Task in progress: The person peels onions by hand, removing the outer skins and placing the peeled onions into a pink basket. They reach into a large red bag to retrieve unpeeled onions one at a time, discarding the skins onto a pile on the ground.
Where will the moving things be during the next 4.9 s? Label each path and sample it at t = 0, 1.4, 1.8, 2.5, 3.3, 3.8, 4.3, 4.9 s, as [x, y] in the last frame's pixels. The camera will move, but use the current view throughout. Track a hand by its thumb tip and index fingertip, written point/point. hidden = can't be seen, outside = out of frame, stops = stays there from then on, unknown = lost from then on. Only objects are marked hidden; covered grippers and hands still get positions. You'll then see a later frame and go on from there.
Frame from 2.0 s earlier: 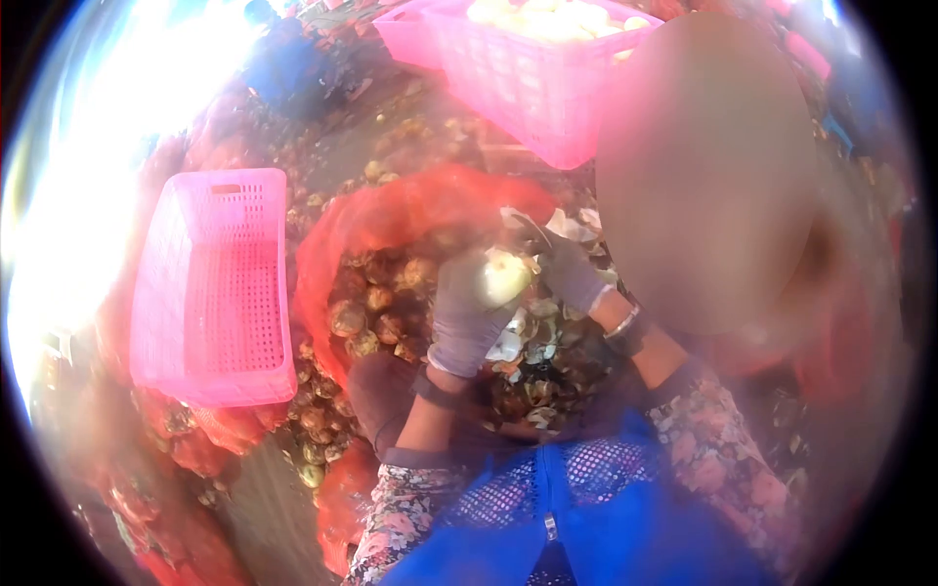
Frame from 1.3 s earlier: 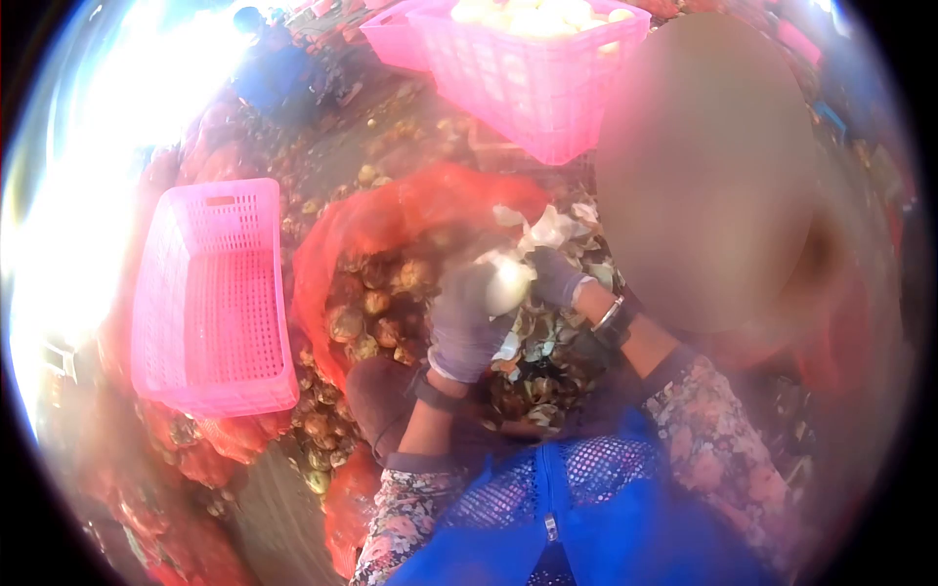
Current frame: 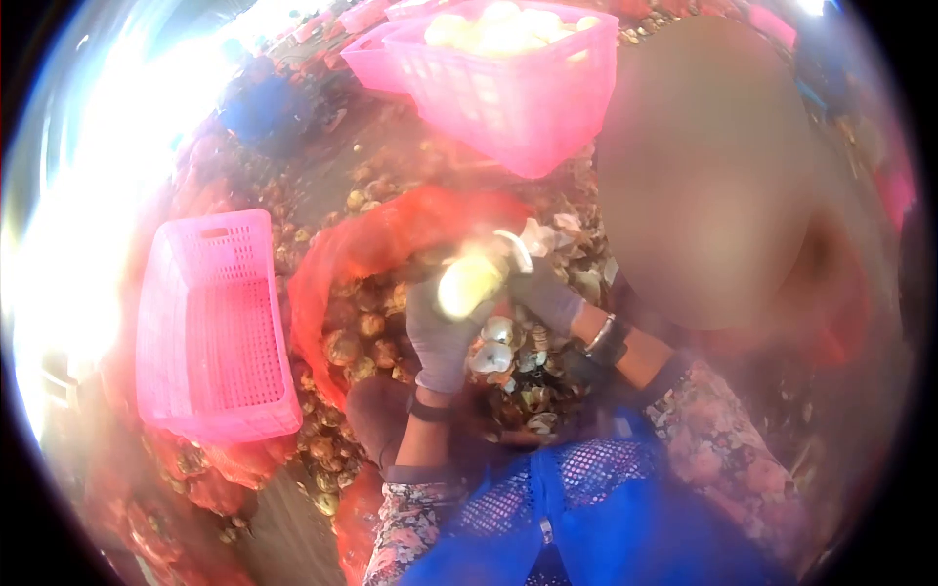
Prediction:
pale yellow onion: [472, 283] [465, 292] [458, 295] [491, 306] hidden hidden hidden hidden
left hand: [493, 300]/[447, 279] [466, 303]/[449, 274] [437, 316]/[449, 268] [473, 320]/[485, 273] [608, 220]/[589, 180] [330, 289]/[330, 275] [252, 311]/[259, 292] [269, 298]/[278, 280]
right hand: [502, 287]/[493, 246] [485, 283]/[480, 279] [517, 250]/[497, 236] [491, 277]/[483, 244] [501, 303]/[476, 268] [491, 326]/[472, 318] [416, 351]/[410, 348] [406, 378]/[406, 370]

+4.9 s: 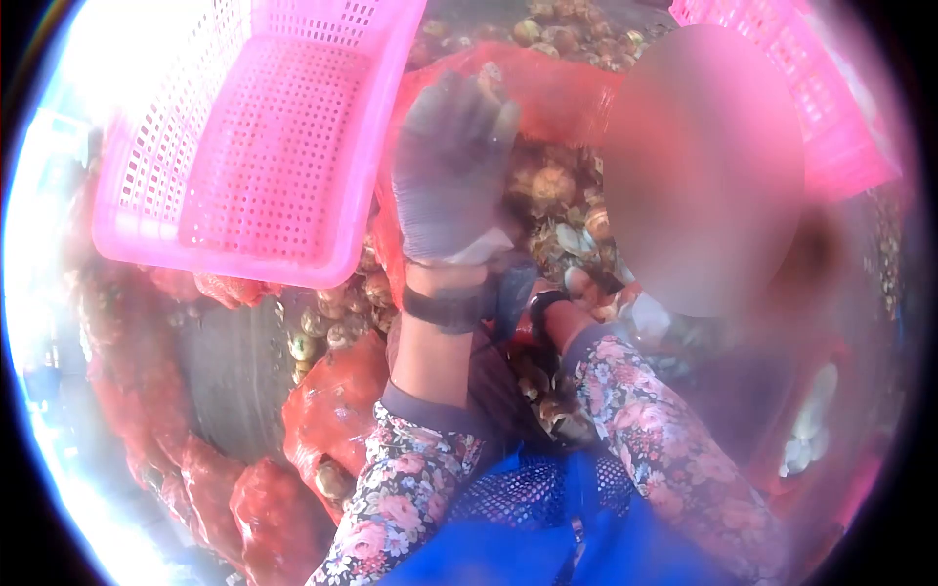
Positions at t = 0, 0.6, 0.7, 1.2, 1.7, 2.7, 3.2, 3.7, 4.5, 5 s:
large brown-skinned onion: hidden [711, 237] [733, 241] [765, 296] [743, 280] [759, 306] [759, 329] [763, 357] [760, 316] [705, 272]
small paring knife: hidden hidden hidden [771, 294] [740, 295] [745, 310] [713, 291] [731, 292] hidden hidden
left hand: [415, 110]/[448, 85] [684, 215]/[670, 167] [747, 291]/[726, 197] [778, 350]/[774, 243] [752, 328]/[748, 222] [772, 341]/[766, 251] [766, 362]/[770, 278] [777, 357]/[773, 308] [767, 316]/[763, 267] [710, 269]/[725, 240]
right hand: [486, 274]/[487, 261] [760, 212]/[702, 221] [780, 232]/[723, 246] [767, 320]/[780, 265] [730, 301]/[748, 248] [735, 314]/[759, 262] [707, 288]/[717, 233] [708, 277]/[709, 250] [789, 281]/[774, 299] [800, 278]/[781, 255]

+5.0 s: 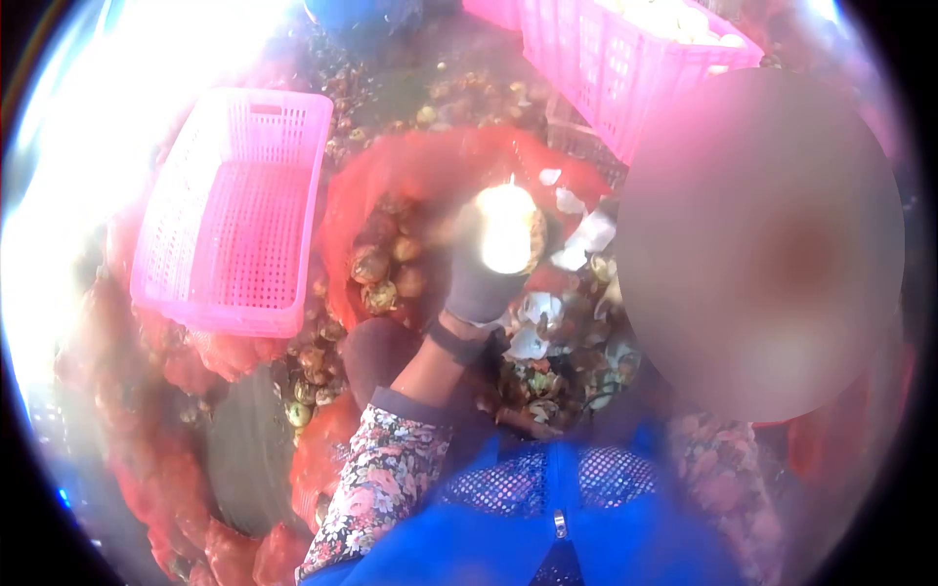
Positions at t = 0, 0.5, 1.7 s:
large brown-skinned onion: [507, 229] [532, 215] [541, 240]
small paring knife: hidden [571, 219] [577, 257]
left hand: [505, 223]/[519, 201] [562, 242]/[541, 193] [554, 256]/[559, 218]
right hand: [620, 197]/[598, 191] [573, 248]/[568, 200] [557, 264]/[563, 201]

